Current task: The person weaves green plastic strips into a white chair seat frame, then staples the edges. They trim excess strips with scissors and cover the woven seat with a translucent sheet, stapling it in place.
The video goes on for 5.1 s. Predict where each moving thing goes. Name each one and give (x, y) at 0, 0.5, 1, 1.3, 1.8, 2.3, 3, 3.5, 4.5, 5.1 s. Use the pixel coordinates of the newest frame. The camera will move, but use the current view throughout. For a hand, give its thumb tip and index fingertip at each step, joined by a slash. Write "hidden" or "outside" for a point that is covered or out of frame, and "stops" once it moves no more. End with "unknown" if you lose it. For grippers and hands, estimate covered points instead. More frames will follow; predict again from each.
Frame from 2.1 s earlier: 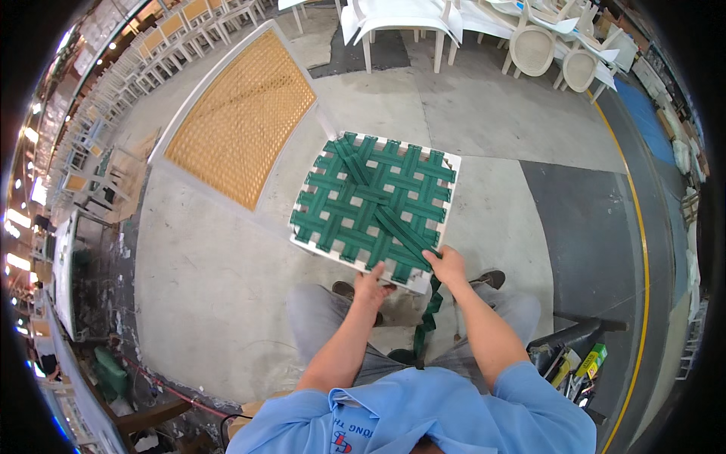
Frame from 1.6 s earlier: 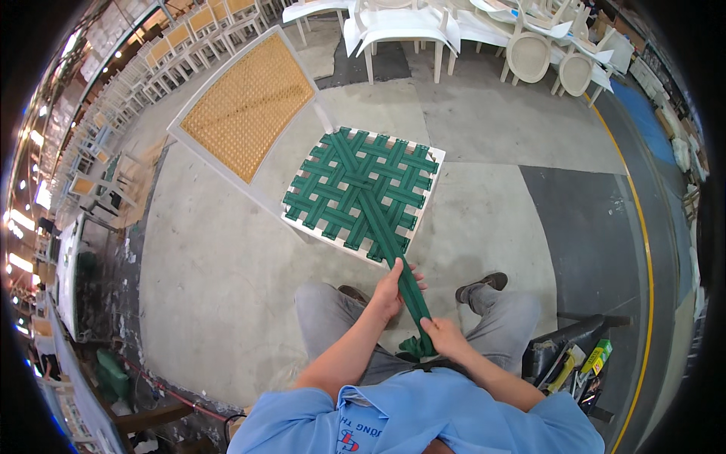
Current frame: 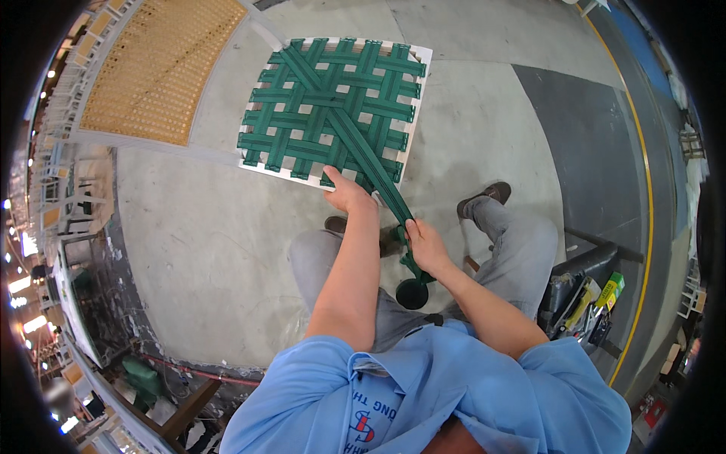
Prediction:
long green webbing strap: (405, 221) (400, 218) (389, 211) (397, 223) (408, 214) (402, 217) (406, 198) (404, 196) (370, 206) (369, 208)
yellow pneumatic staple gun: (581, 304) (581, 304) (581, 304) (581, 304) (588, 308) (595, 265) (415, 188) (411, 191) (423, 189) (416, 191)
left hand: (325, 165)/(330, 176) (327, 165)/(331, 179) (396, 204)/(385, 222) (396, 208)/(381, 220) (404, 208)/(385, 213) (401, 207)/(387, 217) (408, 207)/(398, 207) (409, 207)/(399, 206) (367, 147)/(378, 158) (370, 148)/(380, 157)
right hand: (408, 219)/(407, 236) (401, 216)/(404, 228) (390, 215)/(384, 213) (402, 232)/(400, 225) (582, 305)/(587, 303) (584, 258)/(592, 243) (393, 183)/(402, 181) (386, 192)/(401, 190) (396, 185)/(408, 183) (389, 187)/(403, 188)

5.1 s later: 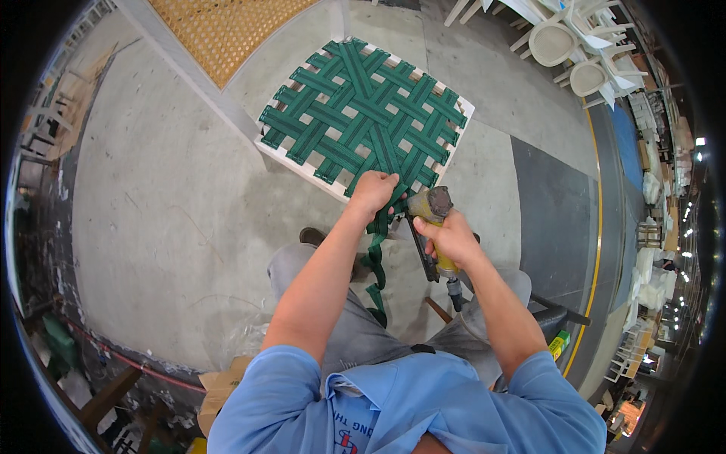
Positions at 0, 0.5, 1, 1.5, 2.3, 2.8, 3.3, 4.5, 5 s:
long green webbing strap: (378, 233) (373, 235) (390, 250) (385, 251) (397, 247) (391, 241) (391, 242) (386, 265) (396, 237)
yellow pneumatic staple gun: (434, 229) (466, 238) (570, 365) (530, 354) (556, 348) stops
red and white handled scissors: (513, 401) (513, 401) (513, 401) (513, 401) (546, 375) (439, 215) (414, 214) (473, 382) hidden
left hand: (398, 175)/(402, 187) (396, 177)/(398, 190) (397, 210)/(387, 200) (384, 206)/(380, 201) (391, 196)/(398, 201) (395, 185)/(397, 194) (396, 195)/(398, 201) (378, 244)/(373, 237) (385, 214)/(388, 212)
right hand: (415, 220)/(422, 223) (450, 227)/(450, 224) (570, 345)/(563, 346) (529, 351)/(523, 356) (542, 370)/(553, 357) (449, 234)/(448, 211) (425, 226)/(420, 209) (500, 357)/(509, 357) (455, 170)/(453, 165)

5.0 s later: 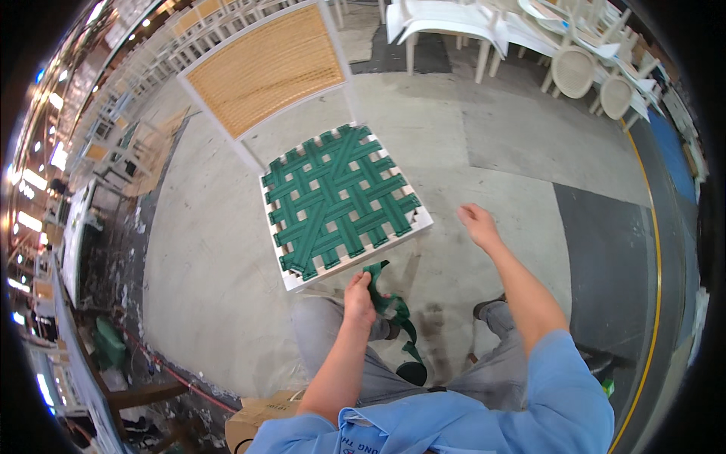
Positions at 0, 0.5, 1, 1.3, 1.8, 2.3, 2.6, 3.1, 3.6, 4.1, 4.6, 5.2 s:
white chair with cane back and green woven seat: (323, 170) (327, 164) (345, 134) (334, 137) (331, 157) (330, 132) stops
long green webbing strap: (383, 301) (374, 283) (311, 315) (283, 329) (235, 312) (266, 139) (408, 255) (390, 281) (382, 225) (396, 272) (384, 272) (354, 212)
left hand: (365, 271)/(371, 269) (337, 253)/(340, 249) (282, 261)/(296, 259) (259, 281)/(278, 281) (217, 266)/(245, 263) (225, 70)/(238, 66) (303, 134)/(312, 145) (379, 222)/(405, 243) (326, 197)/(321, 199) (320, 182)/(327, 188) (313, 203)/(309, 215) (243, 70)/(247, 79)
right hand: (458, 208)/(460, 206) (414, 200)/(416, 210) (410, 243)/(433, 244) (406, 244)/(429, 248) (425, 268)/(447, 264) (328, 310)/(335, 312) (445, 281)/(443, 292) (405, 299)/(400, 300) (438, 227)/(459, 203) (318, 195)/(313, 202) (327, 176)/(311, 189) (406, 303)/(451, 239)

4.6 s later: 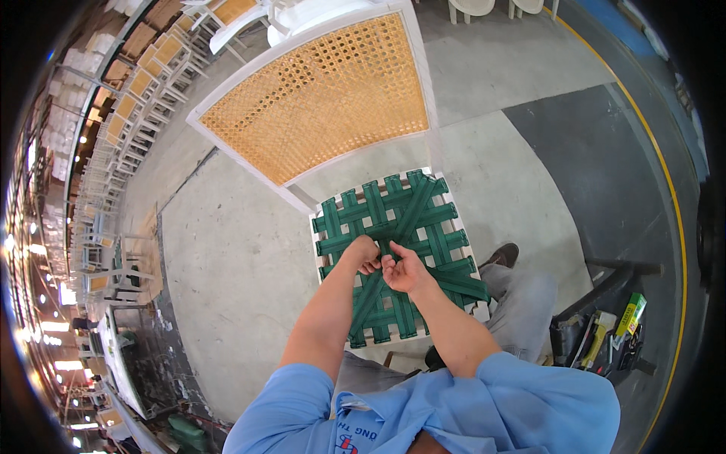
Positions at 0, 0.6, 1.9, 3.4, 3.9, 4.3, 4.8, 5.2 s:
long green webbing strap: (448, 281) (440, 276) (405, 311) (396, 247) (383, 242) (409, 256) (419, 268) (412, 263)
left hand: (378, 253)/(378, 262) (293, 199)/(302, 205) (333, 273)/(340, 274) (335, 242)/(328, 237) (350, 230)/(335, 218) (354, 224)/(337, 211) (332, 225)/(320, 213) (340, 225)/(324, 212)
right hand: (390, 241)/(386, 256) (471, 297)/(481, 257) (344, 283)/(337, 276) (347, 219)/(348, 216) (334, 209)/(338, 208) (373, 188)/(373, 178) (588, 319)/(597, 325) (590, 332)/(601, 311)

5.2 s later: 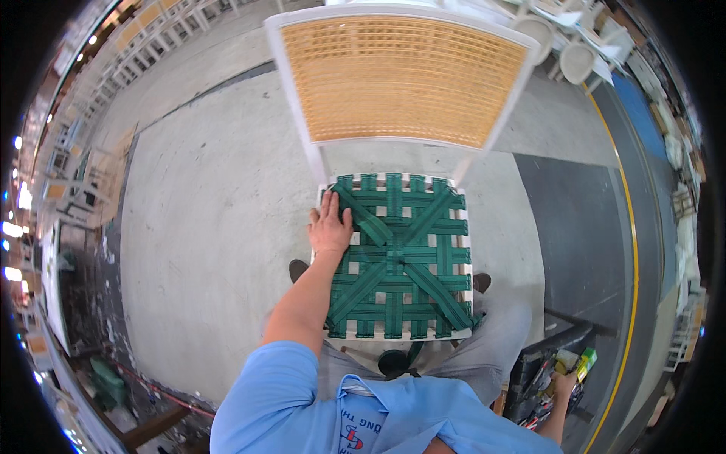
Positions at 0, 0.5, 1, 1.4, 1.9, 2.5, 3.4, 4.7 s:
long green webbing strap: (414, 272) (422, 269) (420, 271) (420, 272) (420, 271) (417, 271) (419, 271) (432, 292)
yellow pneumatic staple gun: (556, 375) (413, 202) (364, 193) (363, 192) (360, 194) (359, 196) (572, 317) (554, 388)
left hand: (348, 211)/(333, 192) (354, 211)/(340, 193) (357, 213)/(342, 194) (358, 213)/(343, 194) (351, 216)/(345, 203) (350, 217)/(344, 206) (338, 198)/(325, 184) (395, 303)/(402, 300)
right hand: (554, 373)/(565, 357) (397, 203)/(403, 188) (339, 187)/(350, 187) (339, 189)/(349, 189) (339, 192)/(348, 195) (336, 194)/(347, 197) (561, 301)/(564, 299) (464, 310)/(476, 288)

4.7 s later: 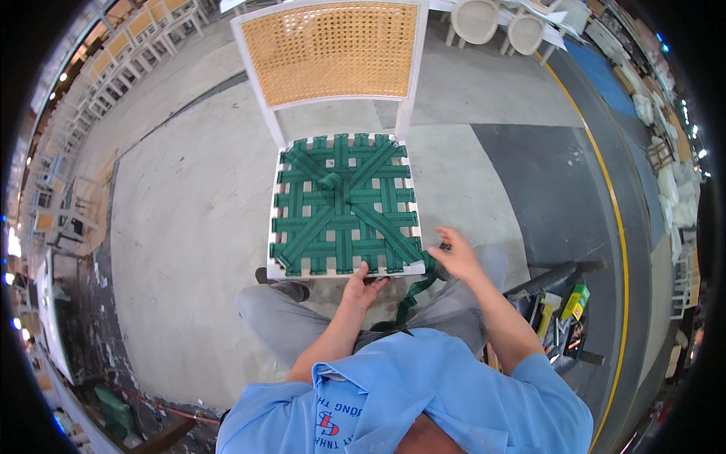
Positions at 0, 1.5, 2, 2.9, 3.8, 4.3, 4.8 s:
white chair with cane back and green woven seat: (343, 170) (333, 164) (326, 169) stops
long green webbing strap: (395, 238) (381, 266) (381, 264) (379, 268) (376, 286) (384, 277) (382, 272)
yellow pneumatic staple gun: (544, 314) (544, 314) (544, 314) (544, 314) (544, 314) (544, 326) (489, 280)
left hand: (364, 259)/(371, 258) (382, 275)/(397, 279) (323, 245)/(332, 263) (345, 247)/(349, 256) (372, 272)/(355, 282) (383, 271)/(367, 279) (387, 274)/(374, 279)
right hand: (429, 250)/(437, 230) (359, 225)/(357, 240) (383, 267)/(383, 282) (382, 273)/(383, 281) (434, 277)/(433, 269) (537, 326)/(544, 321) (486, 267)/(486, 261)

